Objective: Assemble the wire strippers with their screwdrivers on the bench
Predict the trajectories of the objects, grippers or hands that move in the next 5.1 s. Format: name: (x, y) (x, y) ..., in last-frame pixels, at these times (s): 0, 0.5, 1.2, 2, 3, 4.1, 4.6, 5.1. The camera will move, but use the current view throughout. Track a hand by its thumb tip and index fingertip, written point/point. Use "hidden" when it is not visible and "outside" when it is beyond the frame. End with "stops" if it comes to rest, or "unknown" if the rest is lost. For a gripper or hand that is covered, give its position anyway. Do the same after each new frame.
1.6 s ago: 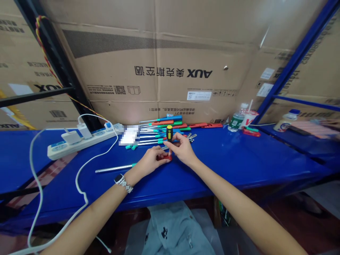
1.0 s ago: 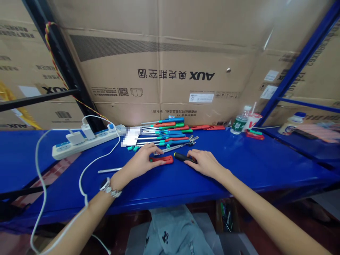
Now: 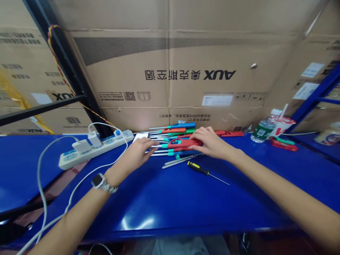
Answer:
assembled red tool with long metal tube: (171, 145) (176, 137) stops
red plastic handle half-shell: (222, 134) (222, 134) (214, 133) (205, 145) (184, 159) (193, 149) (184, 167) (178, 181)
red plastic handle half-shell: (222, 132) (222, 132) (213, 131) (203, 141) (181, 155) (181, 138) (184, 143) (184, 143)
left hand: (157, 148)/(160, 147) (166, 136)/(168, 136) (208, 135)/(208, 133) (202, 136)/(196, 141) (175, 157)/(173, 156) (174, 138)/(172, 135) (170, 145)/(172, 146) (174, 176)/(173, 173)
right hand: (189, 147)/(190, 143) (191, 137)/(190, 133) (218, 134)/(215, 133) (209, 151)/(207, 146) (190, 159)/(188, 153) (199, 151)/(197, 147) (189, 164)/(185, 164) (187, 164)/(188, 169)

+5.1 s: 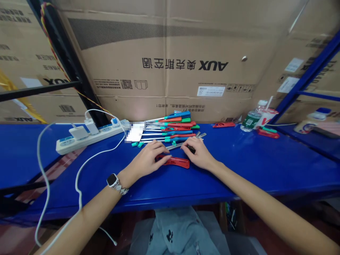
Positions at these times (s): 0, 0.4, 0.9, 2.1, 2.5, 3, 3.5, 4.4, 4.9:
metal tube with inner mechanism: (175, 147) (179, 145) (180, 144) (177, 128) (168, 136) (162, 143) (162, 156) (166, 155) (167, 155)
left hand: (171, 157)/(170, 155) (175, 143)/(177, 143) (178, 149)/(176, 148) (171, 132)/(170, 132) (160, 137)/(153, 140) (157, 141)/(145, 151) (171, 160)/(167, 158) (170, 157)/(165, 163) (172, 151)/(163, 163)
right hand: (183, 147)/(184, 152) (193, 139)/(190, 142) (198, 140)/(192, 139) (194, 136)/(194, 133) (191, 140)/(192, 138) (176, 151)/(179, 152) (173, 161)/(172, 158) (178, 155)/(176, 150) (175, 158)/(173, 158)

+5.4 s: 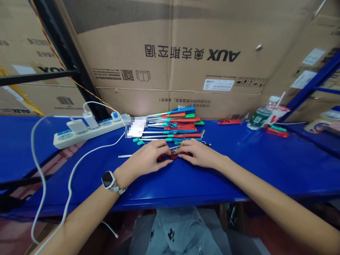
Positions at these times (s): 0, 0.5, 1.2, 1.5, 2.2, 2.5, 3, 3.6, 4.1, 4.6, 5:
red plastic handle half-shell: (172, 156) (175, 155) (174, 154) (174, 154) (175, 153) (175, 154) (178, 153) (179, 153) (181, 154) (181, 154) (177, 153)
left hand: (171, 159)/(170, 158) (174, 160)/(176, 155) (172, 158)/(174, 154) (172, 158)/(173, 157) (172, 158)/(175, 155) (171, 154)/(175, 155) (176, 159)/(177, 156) (176, 157)/(175, 161) (176, 158)/(179, 159) (174, 158)/(179, 153) (172, 159)/(172, 145)
right hand: (179, 155)/(175, 156) (182, 155)/(174, 154) (182, 160)/(172, 153) (181, 160)/(172, 153) (182, 158)/(174, 153) (183, 159)/(175, 157) (182, 159)/(176, 157) (182, 150)/(182, 150) (186, 153)/(182, 155) (187, 157)/(180, 155) (188, 160)/(180, 155)

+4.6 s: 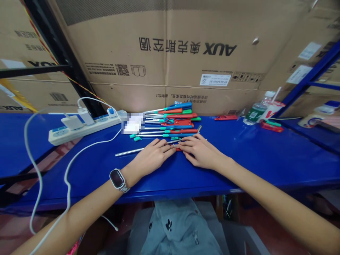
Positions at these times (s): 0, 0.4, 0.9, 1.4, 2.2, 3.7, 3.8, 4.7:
red plastic handle half-shell: (177, 149) (173, 148) (170, 150) stops
metal tube with inner mechanism: (168, 147) (166, 148) (162, 147) stops
left hand: (170, 153)/(176, 148) (169, 153)/(169, 141) (159, 147)/(163, 147) (161, 147)/(163, 147) (163, 145)/(164, 149) (161, 146)/(162, 147) (162, 146)/(164, 147) (156, 151)/(165, 146)
right hand: (183, 152)/(176, 150) (184, 154)/(176, 150) (180, 148)/(178, 149) (170, 147)/(170, 150) (170, 146)/(169, 149) (173, 151)/(169, 152) (173, 150)/(169, 152) (171, 150)/(166, 147)

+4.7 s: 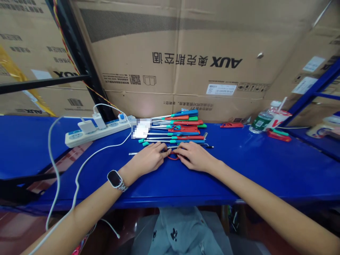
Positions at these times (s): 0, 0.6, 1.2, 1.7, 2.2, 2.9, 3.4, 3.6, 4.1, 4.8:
red plastic handle half-shell: (174, 155) (174, 155) (175, 154) (174, 154) (175, 155) (181, 154) stops
left hand: (164, 157)/(172, 152) (164, 156)/(171, 152) (162, 154)/(166, 155) (160, 153)/(163, 156) (162, 154)/(164, 156) (171, 138)/(171, 142) (172, 142)/(171, 146) (171, 142)/(170, 146) (169, 141)/(168, 145) (176, 138)/(176, 141)
right hand: (178, 156)/(173, 153) (178, 155)/(175, 156) (179, 153)/(180, 159) (179, 154)/(179, 160) (179, 155)/(177, 160) (184, 145)/(183, 144) (183, 139)/(182, 137) (181, 142)/(183, 143) (180, 144)/(182, 144) (175, 142)/(178, 141)

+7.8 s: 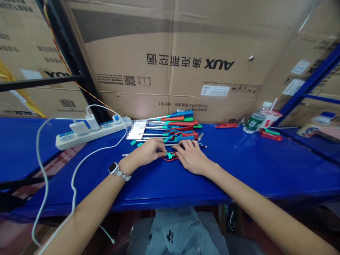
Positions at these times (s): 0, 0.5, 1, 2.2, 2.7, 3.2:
right hand: (177, 153)/(173, 147) (176, 154)/(170, 149) (172, 152)/(172, 148) (172, 156)/(173, 156) (173, 154)/(171, 154) (173, 155)/(170, 153)

